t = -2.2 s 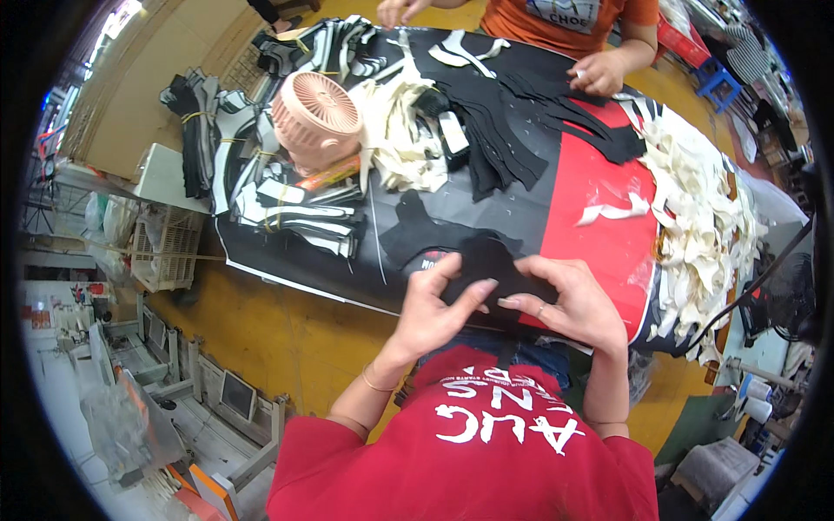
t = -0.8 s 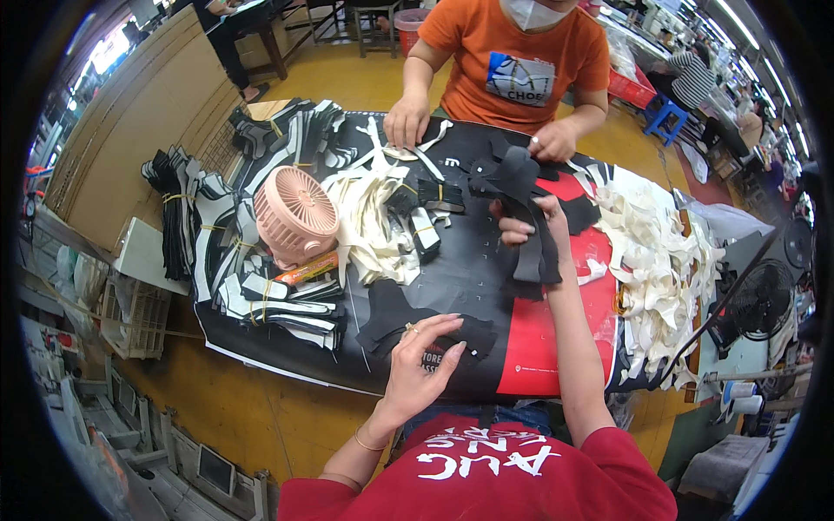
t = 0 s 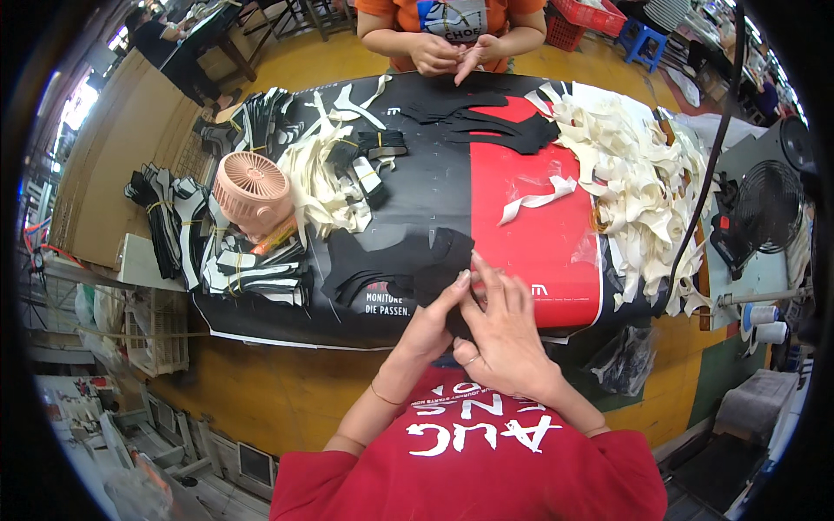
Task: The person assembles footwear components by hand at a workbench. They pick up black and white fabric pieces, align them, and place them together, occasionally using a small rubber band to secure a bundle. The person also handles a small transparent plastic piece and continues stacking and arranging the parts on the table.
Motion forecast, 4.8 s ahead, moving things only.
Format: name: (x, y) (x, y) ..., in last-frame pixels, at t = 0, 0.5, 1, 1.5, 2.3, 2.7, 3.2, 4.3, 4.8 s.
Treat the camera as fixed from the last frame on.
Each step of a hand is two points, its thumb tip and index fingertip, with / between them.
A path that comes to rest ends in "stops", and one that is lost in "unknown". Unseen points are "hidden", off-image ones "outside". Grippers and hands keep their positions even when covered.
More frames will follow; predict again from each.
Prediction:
stack of black fabric pieces: (443, 276) (448, 288) (497, 323) (492, 315) (481, 274) (484, 272) (481, 272) (486, 289) (487, 301)
curled white strip: (538, 199) (535, 175) stops
left hand: (462, 280)/(480, 279) (433, 333)/(474, 323) (482, 338)/(501, 299) (477, 322)/(492, 266) (482, 283)/(490, 306) (481, 288)/(488, 311) (479, 289)/(487, 311) (458, 272)/(505, 302) (478, 302)/(506, 324)
right hand: (462, 336)/(465, 284) (506, 208)/(506, 185) (515, 317)/(507, 290) (528, 310)/(527, 303) (508, 249)/(502, 239) (519, 243)/(519, 217) (516, 244)/(515, 222) (514, 277)/(525, 248) (518, 320)/(526, 306)

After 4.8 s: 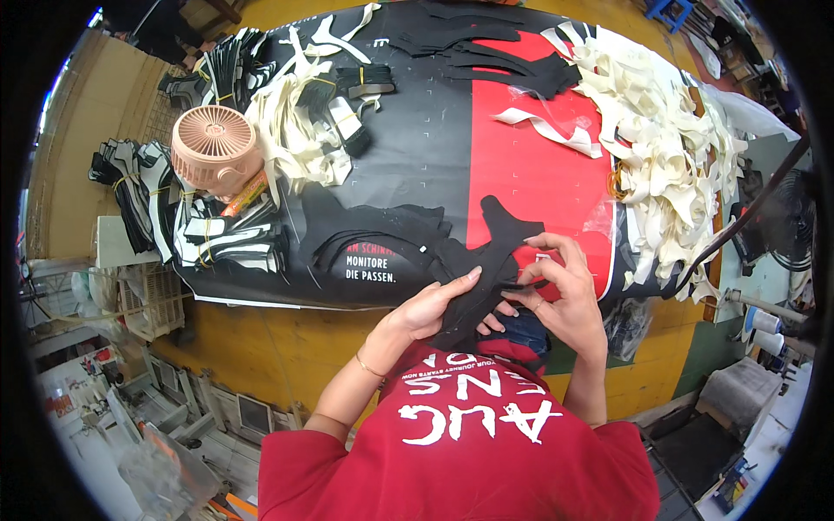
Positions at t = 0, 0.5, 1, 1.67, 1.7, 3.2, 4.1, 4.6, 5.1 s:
stack of black fabric pieces: (485, 271) (492, 265) (503, 269) (496, 292) (495, 292) (484, 134) stops
left hand: (474, 267)/(505, 293) (484, 273)/(515, 284) (494, 277)/(520, 298) (501, 342)/(497, 345) (499, 340)/(493, 343) (479, 263)/(462, 220) (415, 216)/(392, 188) (407, 227)/(403, 211) (410, 235)/(410, 221)
right hand: (518, 294)/(528, 280) (511, 241)/(527, 213) (533, 248)/(545, 236) (494, 324)/(495, 262) (494, 321)/(496, 252) (539, 216)/(544, 207) (535, 226)/(540, 218) (551, 235)/(554, 228) (663, 207)/(679, 190)

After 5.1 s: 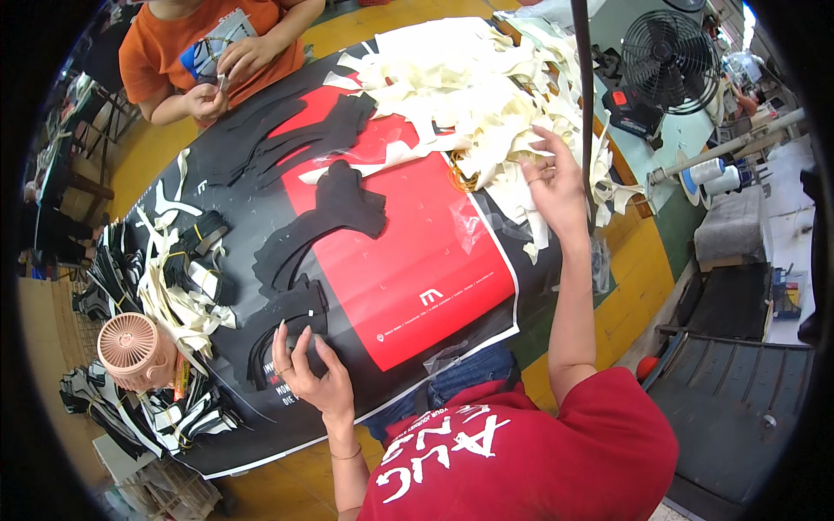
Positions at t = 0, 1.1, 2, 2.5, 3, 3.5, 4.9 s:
white fabric piece: hidden (408, 272) (484, 154) stops
left hand: (314, 342)/(306, 331) (402, 341)/(388, 292) (176, 397)/(168, 391) (161, 369)/(161, 372) (172, 373)/(165, 377) (167, 365)/(162, 375) (350, 339)/(308, 310)
right hand: (525, 160)/(531, 133) (411, 265)/(385, 249) (508, 148)/(510, 128) (466, 188)/(463, 174) (465, 220)/(464, 208) (479, 234)/(477, 216) (321, 349)/(350, 335)

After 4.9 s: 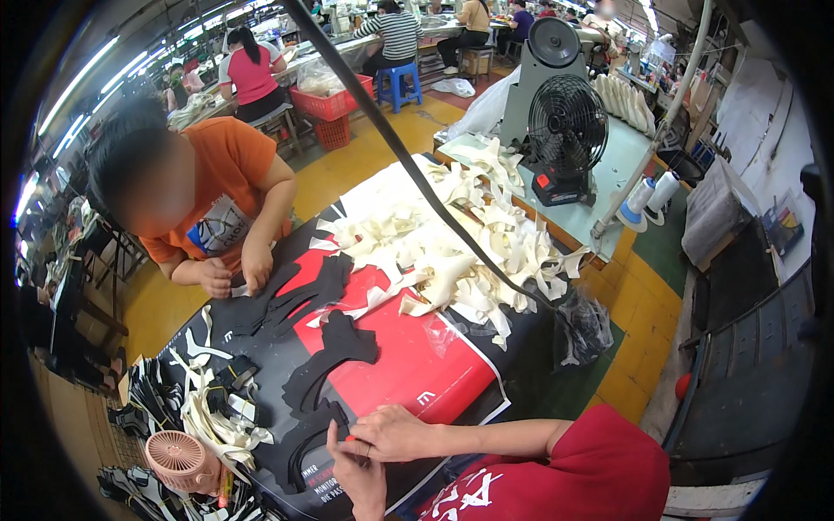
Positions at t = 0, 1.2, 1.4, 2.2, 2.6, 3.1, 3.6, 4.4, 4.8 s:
small clear plastic bottle: hidden (347, 447) (353, 453) (362, 459) (356, 460) (360, 469) (364, 471) (376, 467) (392, 459)
left hand: (371, 444)/(332, 424) (358, 441)/(328, 421) (355, 452)/(342, 427) (345, 453)/(352, 436) (343, 459)/(337, 439) (357, 468)/(339, 444) (365, 473)/(349, 445) (358, 464)/(354, 432) (371, 456)/(378, 434)
right hand: (347, 450)/(369, 439) (350, 436)/(348, 429) (362, 444)/(341, 437) (373, 454)/(346, 435) (378, 460)/(346, 436) outside outside (404, 457)/(354, 438) (413, 454)/(377, 430)

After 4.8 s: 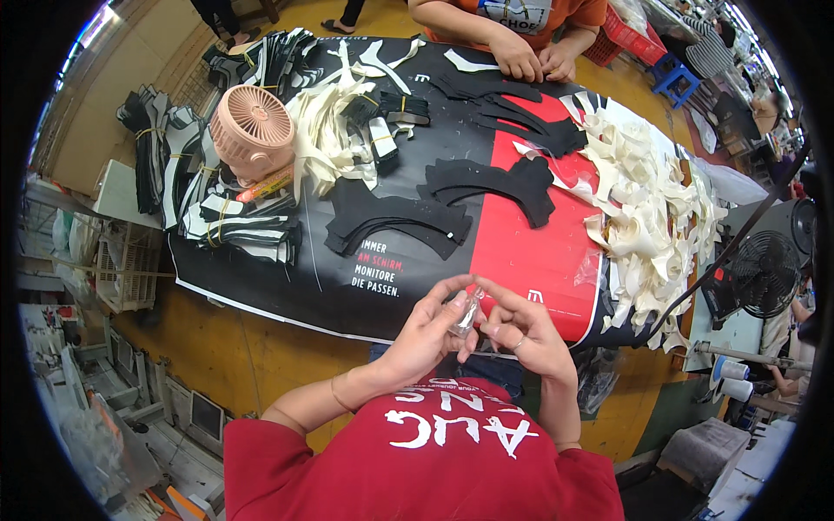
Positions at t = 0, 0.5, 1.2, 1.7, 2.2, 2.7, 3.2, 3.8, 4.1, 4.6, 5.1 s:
small clear plastic bottle: (464, 314) (447, 322) (471, 340) (464, 328) (445, 312) (386, 299) (375, 270) (381, 276) (400, 285) (432, 299) (422, 310)
small red bottle cap: hidden (577, 471) hidden hidden hidden hidden hidden hidden (381, 280) (456, 282) (403, 265)
left hand: (458, 294)/(474, 281) (457, 335)/(447, 284) (475, 351)/(472, 314) (470, 335)/(467, 276) (433, 293)/(452, 273) (374, 283)/(360, 235) (371, 245)/(362, 203) (378, 252)/(365, 208) (391, 276)/(376, 227) (444, 303)/(431, 239) (429, 315)/(422, 244)
right hand: (487, 329)/(479, 278) (554, 394)/(546, 376) (510, 454)/(423, 488) (507, 333)/(496, 281) (475, 335)/(457, 278) (380, 362)/(338, 296) (213, 378)/(160, 344) (231, 409)/(187, 382) (378, 327)/(356, 295) (441, 303)/(445, 272) (435, 302)/(443, 292)

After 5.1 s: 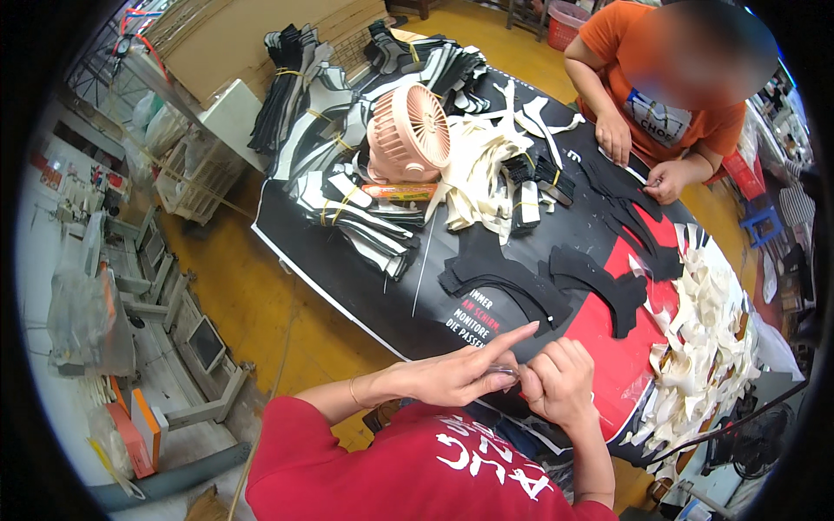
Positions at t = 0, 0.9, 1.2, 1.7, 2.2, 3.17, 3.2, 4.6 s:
white fabric piece: (675, 372) (675, 372) (675, 372) (664, 373) (655, 399) (603, 386) (603, 391) (634, 406)
small clear plastic bottle: (503, 374) (407, 261) (339, 164) hidden hidden hidden hidden hidden
small red bottle cap: (509, 331) (444, 273) (355, 171) hidden hidden hidden hidden hidden
left hand: (510, 382)/(532, 319) (417, 285)/(444, 260) (338, 162)/(347, 141) (496, 274)/(509, 256) (625, 411)/(652, 385) (579, 402)/(581, 394) (578, 401)/(583, 396) (628, 385)/(626, 389)
right hand: (515, 371)/(525, 364) (541, 357)/(551, 346) (649, 368)/(650, 369) (677, 376)/(689, 378) (657, 409)/(658, 394) (592, 427)/(597, 398) (592, 430)/(596, 400) (651, 414)/(652, 407)

